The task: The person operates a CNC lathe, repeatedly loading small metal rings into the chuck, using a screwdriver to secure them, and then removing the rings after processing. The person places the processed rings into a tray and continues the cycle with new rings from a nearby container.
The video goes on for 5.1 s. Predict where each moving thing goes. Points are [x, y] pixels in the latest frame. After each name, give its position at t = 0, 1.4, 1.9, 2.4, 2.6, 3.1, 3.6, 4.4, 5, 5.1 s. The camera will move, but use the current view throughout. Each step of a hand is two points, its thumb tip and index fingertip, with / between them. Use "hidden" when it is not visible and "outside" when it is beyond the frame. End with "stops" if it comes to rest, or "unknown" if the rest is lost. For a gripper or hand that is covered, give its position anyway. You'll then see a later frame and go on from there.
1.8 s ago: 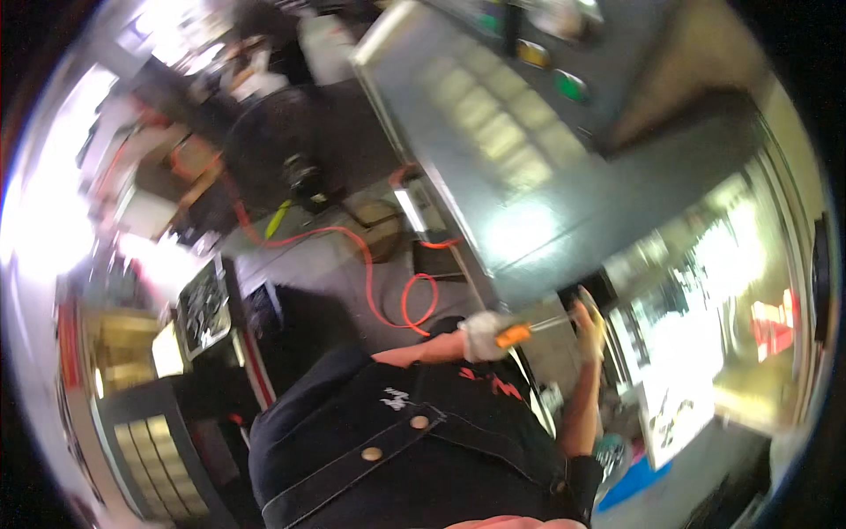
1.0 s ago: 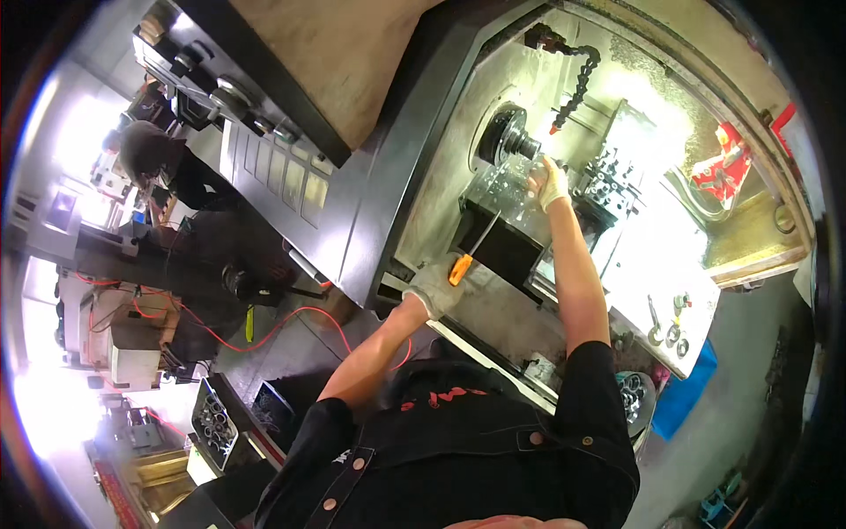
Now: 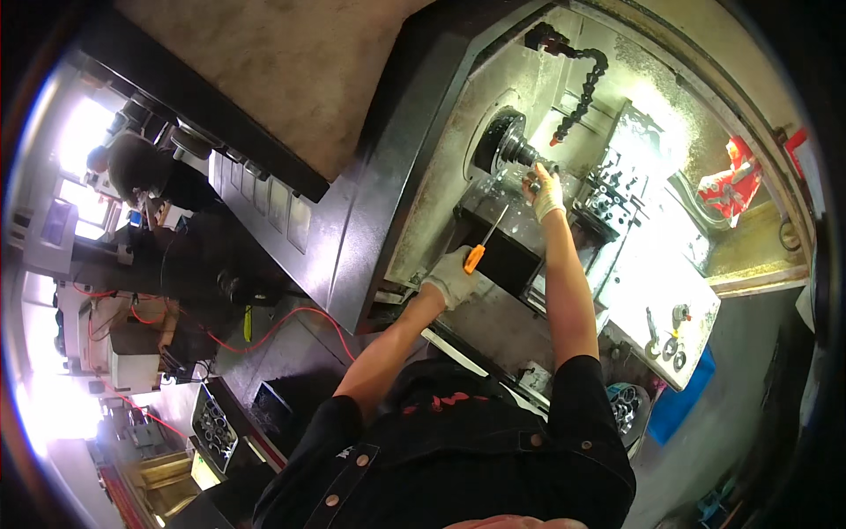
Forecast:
orange air blow gun with long metal nozzle: [475, 257] [486, 232] [487, 242] [487, 247] [485, 249] [489, 245] [479, 295] [480, 316] [438, 319] [438, 320]
small metal ring: [533, 186] [530, 191] [537, 187] [538, 184] [535, 187] [521, 276] [594, 386] [547, 301] [491, 251] [488, 251]
small metal ring: [527, 155] [527, 155] [527, 155] [527, 155] [539, 162] [521, 249] [609, 372] [535, 309] hidden hidden
left hand: [473, 271]/[473, 256] [480, 246]/[479, 234] [479, 254]/[477, 246] [480, 259]/[478, 248] [479, 260]/[477, 247] [493, 255]/[490, 237] [484, 306]/[487, 295] [483, 328]/[489, 313] [445, 328]/[446, 312] [444, 328]/[445, 313]
right hand: [537, 162]/[543, 167] [538, 167]/[538, 166] [541, 162]/[545, 157] [539, 159]/[542, 150] [542, 161]/[542, 160] [542, 247]/[518, 241] [615, 382]/[609, 365] [569, 296]/[550, 280] [480, 266]/[484, 231] [478, 267]/[483, 230]

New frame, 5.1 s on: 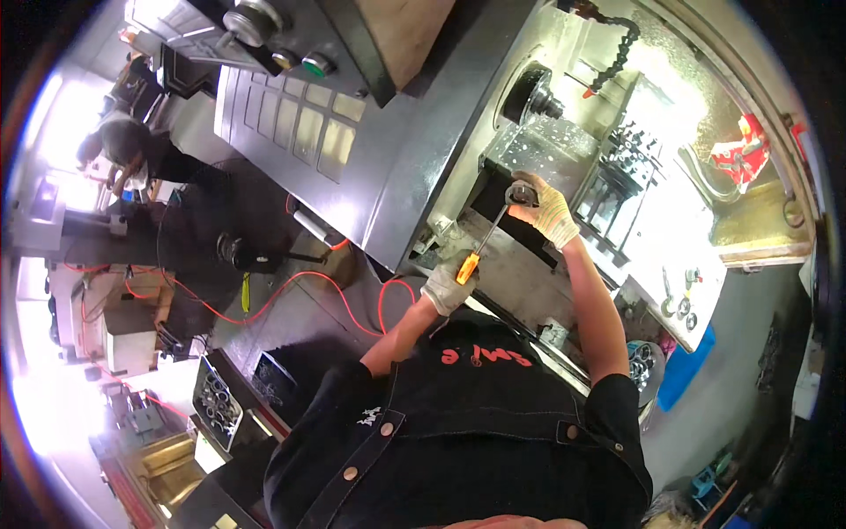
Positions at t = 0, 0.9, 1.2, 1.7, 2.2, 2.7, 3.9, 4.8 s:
orange air blow gun with long metal nozzle: [468, 267] [477, 213] [489, 218] [484, 236] [498, 221] [491, 215] [312, 257] [324, 140]
small metal ring: [522, 196] [532, 235] [549, 235] [555, 205] [569, 137] [580, 115] [566, 108] [561, 109]
left hand: [475, 275]/[475, 259] [498, 223]/[494, 205] [493, 233]/[485, 213] [488, 248]/[484, 237] [499, 232]/[493, 218] [495, 225]/[489, 209] [344, 259]/[342, 232] [320, 142]/[321, 122]
right hand: [513, 211]/[516, 175] [525, 251]/[540, 201] [553, 232]/[555, 215] [566, 196]/[551, 193] [573, 125]/[562, 129] [557, 117]/[563, 109] [547, 122]/[561, 100] [558, 107]/[557, 109]

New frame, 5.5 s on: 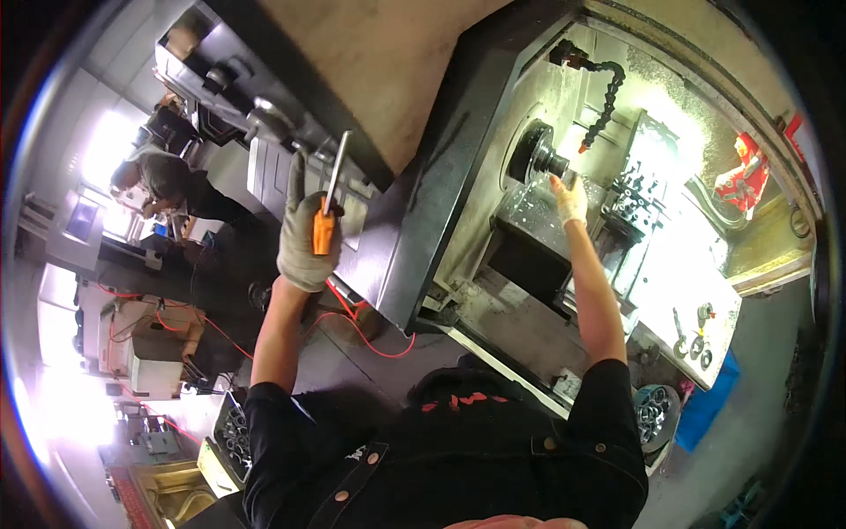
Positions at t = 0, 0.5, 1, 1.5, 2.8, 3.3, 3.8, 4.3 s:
orange air blow gun with long metal nozzle: [324, 227] [371, 211] [530, 496] hidden [530, 515] outside outside outside
dark gray sliding lathe door with grid window: [360, 231] [348, 232] [393, 242] [504, 324] [600, 380] hidden hidden hidden
small metal ring: [568, 180] [443, 323] [479, 348] hidden [543, 514] outside outside outside
left hand: [336, 214]/[337, 196] [366, 223]/[367, 195] [493, 500]/[526, 488] outside [514, 523]/[531, 522] outside outside outside
right hand: [552, 180]/[573, 174] [428, 334]/[430, 308] [461, 361]/[474, 334] [569, 408]/[592, 385] [543, 524]/[553, 510] outside outside outside

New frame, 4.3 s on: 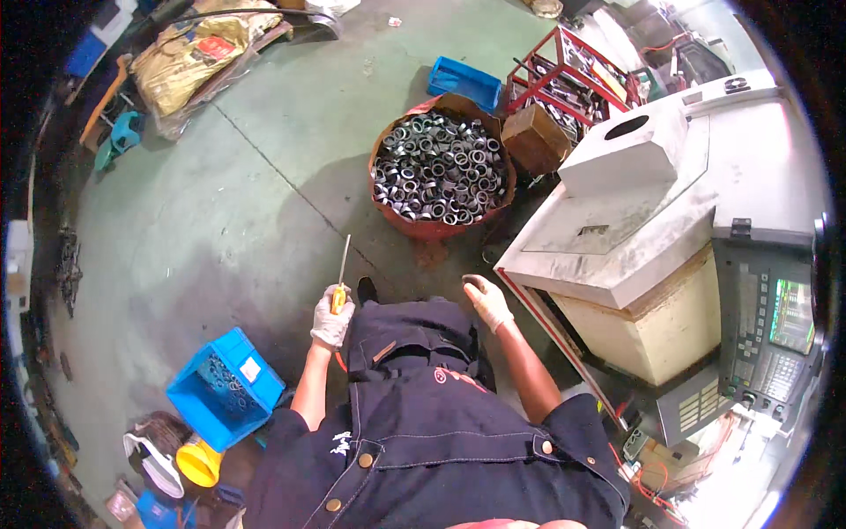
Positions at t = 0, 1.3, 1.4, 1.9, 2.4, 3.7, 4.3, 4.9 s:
orange air blow gun with long metal nozzle: [338, 299] [285, 203] [286, 198] [278, 195] [270, 212] [287, 192] [295, 175] [328, 176]
small metal ring: [471, 280] hidden hidden hidden hidden hidden [593, 135] [505, 292]
left hand: [353, 305]/[349, 291] [295, 211]/[293, 207] [293, 207]/[293, 202] [285, 204]/[284, 199] [277, 217]/[276, 212] [296, 200]/[295, 197] [305, 184]/[304, 179] [325, 185]/[329, 180]
right hand: [468, 287]/[467, 277] [602, 157]/[606, 167] [604, 158]/[607, 168] [605, 159]/[609, 167] [592, 151]/[612, 146] [625, 170]/[627, 183] [588, 134]/[593, 135] [457, 312]/[454, 313]

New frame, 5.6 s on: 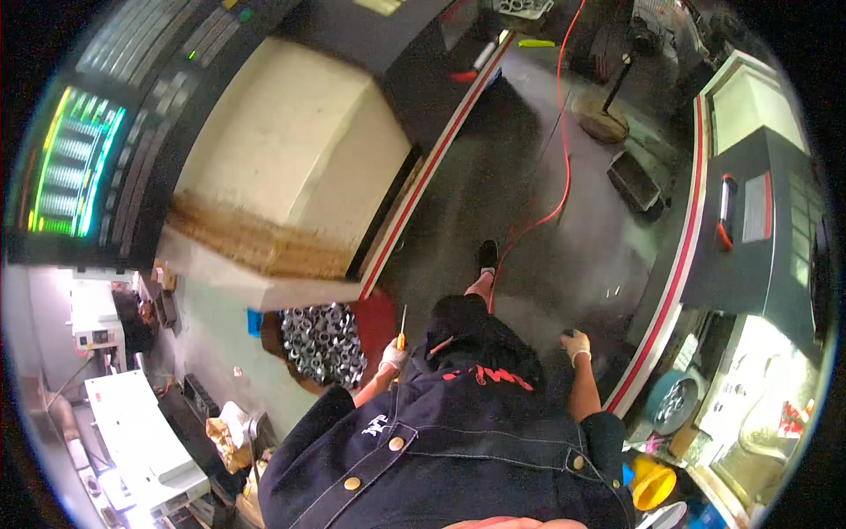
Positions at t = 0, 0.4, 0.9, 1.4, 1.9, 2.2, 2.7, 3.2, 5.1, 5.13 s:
orange air blow gun with long metal nozzle: [400, 341] [436, 257] [448, 207] [528, 208] [503, 163] [510, 162] [471, 87] [444, 63] [363, 58] [365, 59]
dark gray sliding lathe door with grid window: [383, 26] [383, 26] [383, 26] [384, 7] [361, 14] [343, 28] [347, 10] stops
small metal ring: [568, 333] [566, 199] [526, 33] [502, 30] [474, 28] [469, 25] [463, 21] hidden [316, 53] [316, 54]
left hand: [407, 344]/[406, 337] [443, 258]/[436, 261] [460, 213]/[452, 215] [535, 200]/[526, 210] [515, 157]/[504, 168] [518, 156]/[508, 166] [475, 83]/[467, 83] [450, 59]/[440, 63] [370, 54]/[365, 64] [370, 54]/[366, 65]
right hand: [563, 339]/[564, 334] [586, 226]/[588, 234] [525, 36]/[520, 34] [489, 9]/outside [478, 29]/[462, 24] [471, 45]/[442, 45] [466, 20]/[461, 22] [473, 16]/[473, 16] [311, 55]/[313, 58] [310, 55]/[312, 59]

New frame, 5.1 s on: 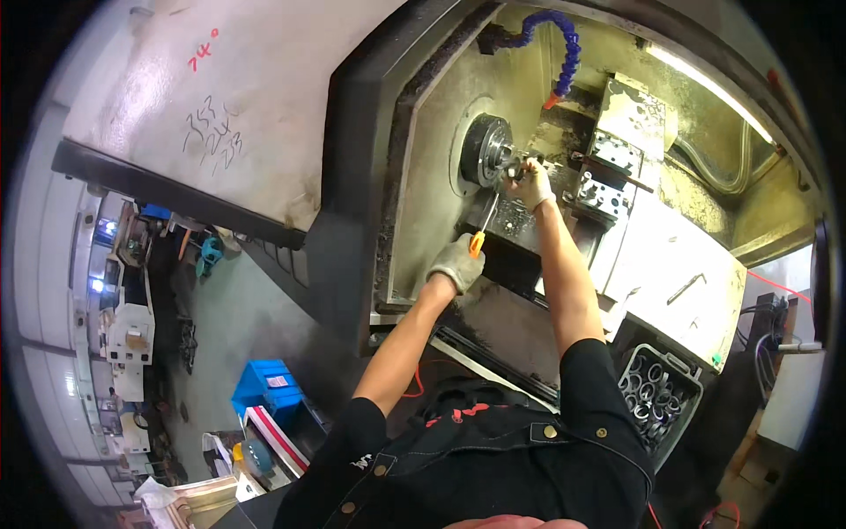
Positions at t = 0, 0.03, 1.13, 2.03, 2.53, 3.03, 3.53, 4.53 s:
orange air blow gun with long metal nozzle: [477, 242] [477, 245] [478, 216] [482, 201] hidden hidden hidden [455, 311]
small metal ring: [533, 161] [532, 162] [510, 195] hidden hidden hidden hidden [513, 226]
small metal ring: [513, 168] [514, 171] [515, 181] hidden hidden hidden hidden [513, 210]
left hand: [480, 252]/[471, 246] [479, 253]/[471, 247] [478, 227]/[468, 215] [516, 196]/[502, 195] [510, 203]/[498, 192] [511, 200]/[501, 193] [507, 209]/[499, 196] [464, 325]/[458, 305]
right hand: [525, 156]/[523, 160] [524, 155]/[522, 159] [519, 171]/[514, 173] [515, 186]/[515, 179] [516, 199]/[505, 197] [520, 202]/[509, 202] [520, 206]/[512, 204] [516, 200]/[516, 200]

